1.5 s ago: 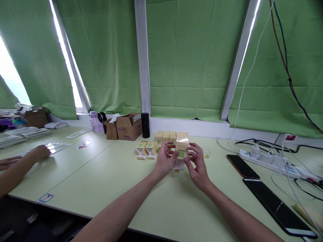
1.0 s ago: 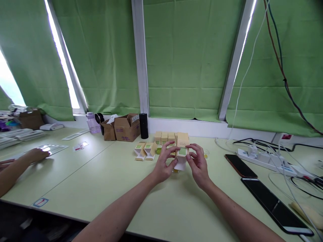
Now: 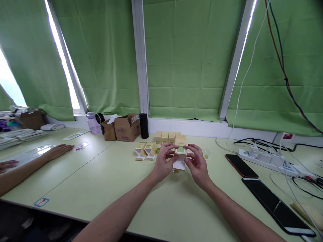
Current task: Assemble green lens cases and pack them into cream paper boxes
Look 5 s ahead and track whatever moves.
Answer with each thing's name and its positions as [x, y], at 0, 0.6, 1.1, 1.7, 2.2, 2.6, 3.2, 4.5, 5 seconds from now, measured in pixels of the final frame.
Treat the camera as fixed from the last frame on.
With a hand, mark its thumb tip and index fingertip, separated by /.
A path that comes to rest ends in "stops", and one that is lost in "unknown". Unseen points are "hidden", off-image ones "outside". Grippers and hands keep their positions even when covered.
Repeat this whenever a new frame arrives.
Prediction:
left hand: [178, 156]/[178, 148] [177, 156]/[178, 149] [183, 166]/[180, 145] [181, 161]/[179, 145] [179, 157]/[176, 146] stops

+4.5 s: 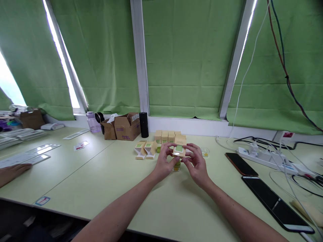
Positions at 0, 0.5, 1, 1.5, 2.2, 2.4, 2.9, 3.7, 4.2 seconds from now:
cream paper box with green label: [179, 150] [179, 150] [179, 150] [179, 150] [179, 150] [179, 150] [180, 141] [167, 144] [169, 150]
left hand: [180, 156]/[177, 146] [179, 156]/[176, 147] [179, 156]/[176, 147] [179, 155]/[176, 148] [178, 154]/[177, 148] [177, 154]/[177, 148] [178, 156]/[177, 145] [169, 148]/[163, 142] [170, 156]/[167, 148]
right hand: [184, 157]/[183, 148] [184, 157]/[183, 148] [184, 157]/[183, 149] [184, 156]/[183, 149] [185, 155]/[183, 149] [184, 156]/[183, 148] [181, 158]/[180, 147] [178, 166]/[173, 157] [185, 164]/[182, 155]

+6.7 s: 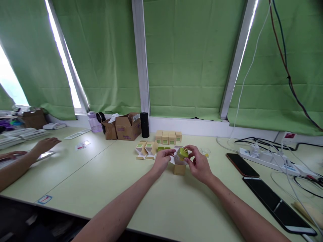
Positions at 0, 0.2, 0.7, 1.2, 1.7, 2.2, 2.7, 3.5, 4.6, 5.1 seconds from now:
assembled green lens case: [182, 154] [182, 156] [180, 159] [179, 161] [179, 162] [179, 163] [179, 163] [179, 163] hidden hidden
left hand: [170, 160]/[177, 152] [170, 161]/[177, 152] [170, 161]/[176, 152] [170, 161]/[177, 152] [170, 161]/[177, 152] [170, 161]/[177, 152] [170, 158]/[177, 152] [178, 159]/[176, 153] stops
right hand: [186, 159]/[185, 149] [186, 161]/[184, 150] [185, 164]/[182, 158] [183, 158]/[182, 159] [183, 160]/[180, 161] [184, 158]/[181, 160] [189, 154]/[188, 155] [185, 154]/[187, 154] [182, 159]/[185, 155] [182, 159]/[184, 154]

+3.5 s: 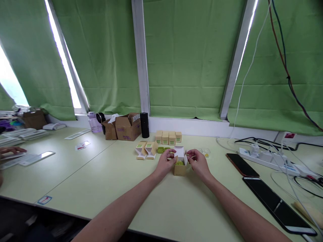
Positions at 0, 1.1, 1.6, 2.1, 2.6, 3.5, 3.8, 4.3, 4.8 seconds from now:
right hand: [185, 154]/[187, 154] [182, 159]/[184, 155] [182, 159]/[184, 154] [184, 160]/[184, 155] [184, 161]/[182, 159] [185, 165]/[184, 166] [185, 165]/[185, 167] [186, 166]/[186, 168] [188, 166]/[183, 158]

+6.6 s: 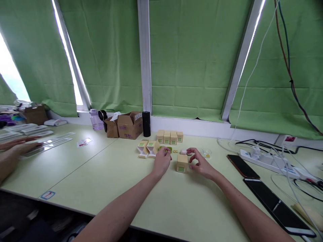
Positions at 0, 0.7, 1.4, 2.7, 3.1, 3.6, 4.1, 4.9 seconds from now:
cream paper box with green label: [182, 163] [187, 140] [181, 141] stops
green lens case shell: [170, 149] [170, 149] [170, 149] [170, 149] [170, 149] [176, 152] [181, 157] [181, 153]
left hand: [169, 152]/[170, 152] [172, 158]/[174, 157] [174, 160]/[177, 159] [167, 151]/[167, 145] [169, 154]/[168, 147] [171, 157]/[176, 151] [179, 162]/[180, 153] [178, 156]/[180, 156]
right hand: [191, 166]/[187, 153] [189, 142]/[189, 134] [186, 148]/[183, 145] [182, 167]/[181, 166] [181, 168]/[181, 164] [185, 164]/[185, 160] [185, 163]/[184, 154] [184, 160]/[183, 151]

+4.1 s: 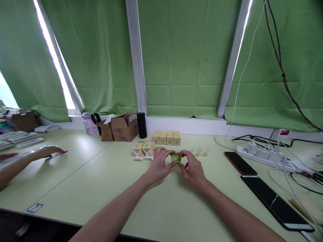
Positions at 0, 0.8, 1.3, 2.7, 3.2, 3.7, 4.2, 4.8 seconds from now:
green lens case shell: [176, 158] [176, 155] [176, 156] [175, 155] [167, 149] [167, 149] [167, 149] [173, 154]
small yellow plastic insert: [173, 152] [173, 152] [173, 152] [173, 152] [173, 152] hidden hidden [182, 156]
left hand: [175, 163]/[175, 154] [174, 157]/[176, 157] [172, 153]/[174, 166] [174, 161]/[174, 150] [170, 155]/[165, 145] [169, 155]/[165, 145] [169, 156]/[166, 145] [172, 160]/[171, 150]
right hand: [181, 164]/[179, 155] [180, 161]/[179, 152] [179, 163]/[177, 152] [181, 158]/[178, 155] [182, 159]/[180, 159] [175, 151]/[173, 151] [180, 162]/[176, 161] [183, 153]/[184, 155]

